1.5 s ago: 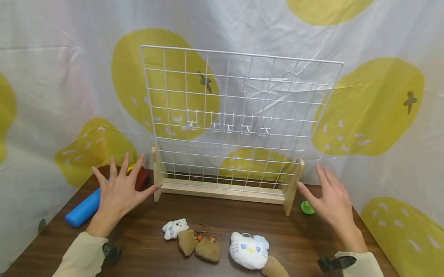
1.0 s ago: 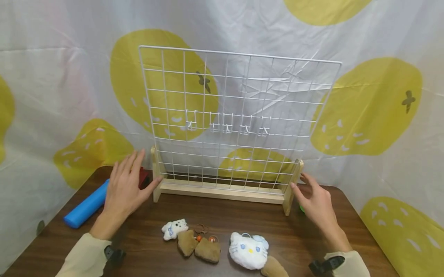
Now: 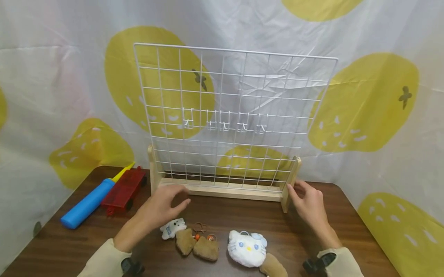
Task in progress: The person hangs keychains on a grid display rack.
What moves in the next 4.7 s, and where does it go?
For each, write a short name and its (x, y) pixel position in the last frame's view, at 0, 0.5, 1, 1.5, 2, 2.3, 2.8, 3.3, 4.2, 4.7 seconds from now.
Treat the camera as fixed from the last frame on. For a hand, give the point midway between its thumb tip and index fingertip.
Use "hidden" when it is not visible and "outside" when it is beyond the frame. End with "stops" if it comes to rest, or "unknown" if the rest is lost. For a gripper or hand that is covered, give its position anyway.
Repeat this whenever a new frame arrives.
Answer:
small white bear keychain: (173, 229) (170, 232) (168, 234) (164, 235) (167, 230) (177, 215) (185, 171) (189, 152) (189, 150) (187, 145)
left hand: (195, 195) (189, 216) (184, 220) (182, 218) (186, 211) (191, 195) (193, 158) (194, 133) (194, 131) (190, 129)

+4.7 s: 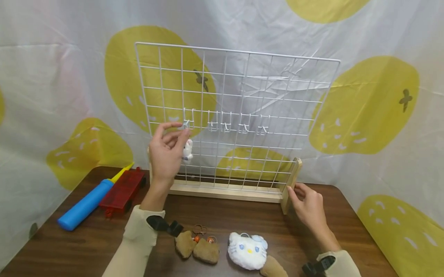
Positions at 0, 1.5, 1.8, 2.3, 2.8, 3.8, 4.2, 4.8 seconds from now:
brown capybara plush keychain: (185, 243) (185, 243) (185, 245) (183, 248) (184, 248) (211, 220) (205, 184) (207, 166)
left hand: (191, 130) (205, 220) (205, 221) (205, 226) (204, 227) (212, 200) (208, 163) (209, 140)

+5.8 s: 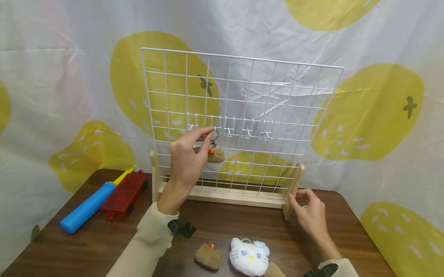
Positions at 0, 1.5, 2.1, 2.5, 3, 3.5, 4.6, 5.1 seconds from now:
brown capybara plush keychain: (207, 256) (210, 261) (211, 262) (212, 262) (212, 267) (210, 269) (204, 272) (203, 252)
left hand: (216, 133) (218, 241) (216, 239) (219, 242) (225, 244) (218, 245) (211, 249) (217, 230)

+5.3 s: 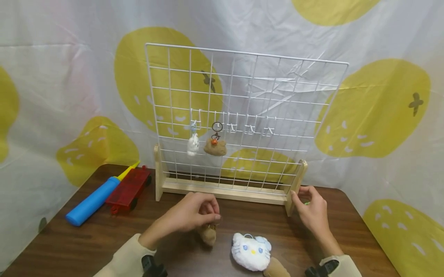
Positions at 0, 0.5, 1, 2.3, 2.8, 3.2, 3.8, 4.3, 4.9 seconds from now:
brown capybara plush keychain: (208, 235) (216, 213) (221, 182) (230, 155) stops
left hand: (221, 212) (225, 185) (231, 157) (236, 134) (241, 191) (246, 217) (252, 228) (246, 229) (240, 230)

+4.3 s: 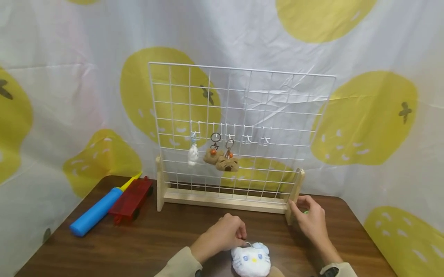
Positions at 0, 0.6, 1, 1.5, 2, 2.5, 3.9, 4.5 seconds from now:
Hello Kitty plush keychain: (251, 261) (252, 260) (252, 260) (252, 257) (250, 245) (252, 212) (251, 171) (251, 171)
left hand: (247, 237) (240, 238) (243, 231) (252, 218) (253, 210) (252, 192) (251, 142) (251, 140)

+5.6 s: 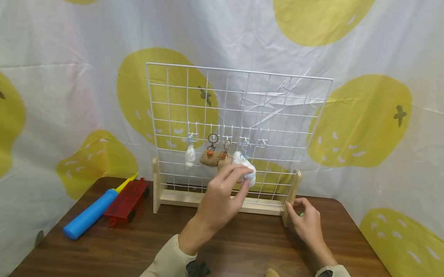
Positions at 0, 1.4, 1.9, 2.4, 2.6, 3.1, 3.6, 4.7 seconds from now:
brown capybara plush keychain: (272, 273) (272, 273) (272, 273) (271, 275) (271, 275) (270, 275) (240, 256) (248, 219)
left hand: (252, 175) outside outside outside outside (254, 260) (251, 230) (249, 192)

